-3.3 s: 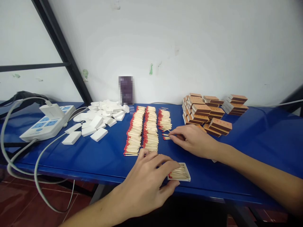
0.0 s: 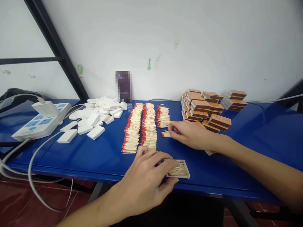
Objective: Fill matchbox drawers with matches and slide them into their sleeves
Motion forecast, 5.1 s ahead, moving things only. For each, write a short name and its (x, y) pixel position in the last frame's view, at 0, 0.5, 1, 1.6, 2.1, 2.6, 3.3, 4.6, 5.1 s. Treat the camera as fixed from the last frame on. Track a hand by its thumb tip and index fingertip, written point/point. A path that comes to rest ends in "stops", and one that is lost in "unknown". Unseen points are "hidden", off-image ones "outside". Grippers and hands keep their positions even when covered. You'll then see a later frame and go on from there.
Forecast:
white matchbox drawer: (178, 169) (178, 169) (177, 168) (176, 168) (176, 167) (175, 165) (172, 163) (171, 161) (168, 159)
small bunch of red-tipped matches: (167, 134) (166, 135) (167, 134) (167, 135) (168, 136) (170, 137) (173, 138) (172, 140) (173, 141)
left hand: (174, 176)/(179, 169) (175, 176)/(179, 168) (174, 175)/(178, 165) (173, 175)/(178, 165) (172, 173)/(178, 163) (170, 172)/(177, 162) (169, 168)/(175, 159) (168, 167)/(169, 153) unknown
right hand: (170, 131)/(174, 135) (169, 134)/(173, 136) (165, 136)/(169, 137) (166, 135)/(164, 138) (167, 136)/(164, 138) (169, 137)/(166, 139) (173, 140)/(170, 141) (171, 163)/(168, 166) (175, 144)/(175, 146)

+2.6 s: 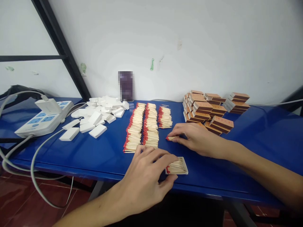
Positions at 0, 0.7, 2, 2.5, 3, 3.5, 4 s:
white matchbox drawer: (176, 166) (174, 164) (172, 162) (169, 160) stops
left hand: (171, 172)/(179, 163) (170, 169)/(177, 160) (169, 168)/(171, 153) unknown
right hand: (170, 138)/(168, 140) (175, 141)/(171, 142) (173, 164)/(170, 167) (177, 145)/(176, 147) (178, 148)/(180, 151) (174, 142)/(176, 142) (177, 143)/(178, 144)

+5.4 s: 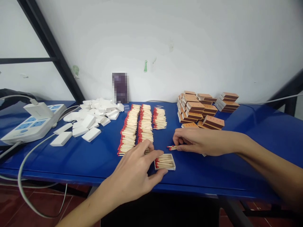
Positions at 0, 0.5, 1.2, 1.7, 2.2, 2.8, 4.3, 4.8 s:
white matchbox drawer: (165, 162) (164, 162) (165, 162) (165, 163) (164, 163) (165, 154) (168, 158) (168, 158)
small bunch of red-tipped matches: (173, 148) (171, 147) (164, 158) hidden hidden hidden hidden hidden
left hand: (163, 169)/(164, 155) (157, 159)/(148, 168) (149, 158)/(131, 167) (157, 163)/(158, 164) (164, 205)/(171, 220) (154, 195)/(169, 208) (150, 162)/(151, 160) (149, 182)/(164, 188)
right hand: (177, 148)/(179, 148) (176, 149)/(179, 149) (174, 163)/(173, 162) (176, 163)/(177, 163) (170, 164)/(172, 165) (171, 166)/(168, 160) (166, 131)/(164, 133) (163, 133)/(162, 135)

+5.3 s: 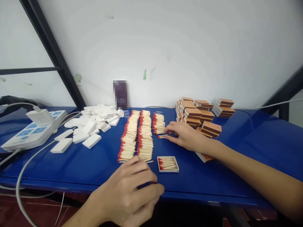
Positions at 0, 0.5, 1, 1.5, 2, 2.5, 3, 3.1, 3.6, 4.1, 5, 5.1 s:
small bunch of red-tipped matches: (162, 137) (162, 139) (163, 142) (163, 142) (163, 141) (164, 141) (164, 144) (165, 143) (166, 144) (166, 145) (165, 159) (165, 160)
left hand: (153, 192)/(166, 193) (157, 191)/(165, 191) (158, 189)/(163, 189) (158, 188)/(164, 189) (158, 189)/(164, 189) (158, 183)/(162, 183) (158, 185)/(161, 184) (158, 185)/(162, 184) (158, 184)/(162, 184) (158, 185)/(162, 185) (158, 182)/(166, 170) (158, 182)/(167, 171)
right hand: (166, 136)/(165, 136) (164, 138)/(161, 140) (166, 134)/(161, 134) (163, 135)/(161, 137) (164, 135)/(163, 138) (162, 142)/(160, 141) (164, 143)/(163, 145) (164, 143)/(163, 146) (168, 145)/(165, 148) (169, 146)/(167, 148) (167, 161)/(165, 164) (166, 161)/(165, 165)

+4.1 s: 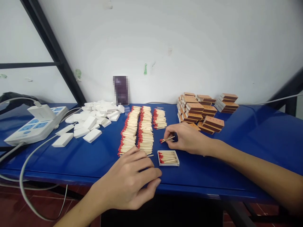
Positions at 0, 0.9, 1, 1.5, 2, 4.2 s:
small bunch of red-tipped matches: (166, 139) (165, 153) (165, 154) (165, 155) (165, 157) hidden
left hand: (158, 178)/(162, 178) (158, 175)/(166, 164) (158, 175)/(166, 164) (156, 175)/(167, 165) (157, 178)/(166, 166) (162, 167)/(172, 155)
right hand: (169, 141)/(167, 143) (167, 154)/(165, 158) (166, 155)/(165, 158) (166, 156)/(166, 158) (167, 155)/(164, 158) (191, 172)/(176, 155)

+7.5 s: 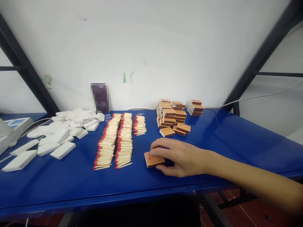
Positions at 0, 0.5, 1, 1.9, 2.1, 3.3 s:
orange matchbox sleeve: (154, 159) (162, 156) (170, 154) stops
white matchbox drawer: (63, 150) (63, 150) (63, 150) (57, 169) (55, 174) (142, 184)

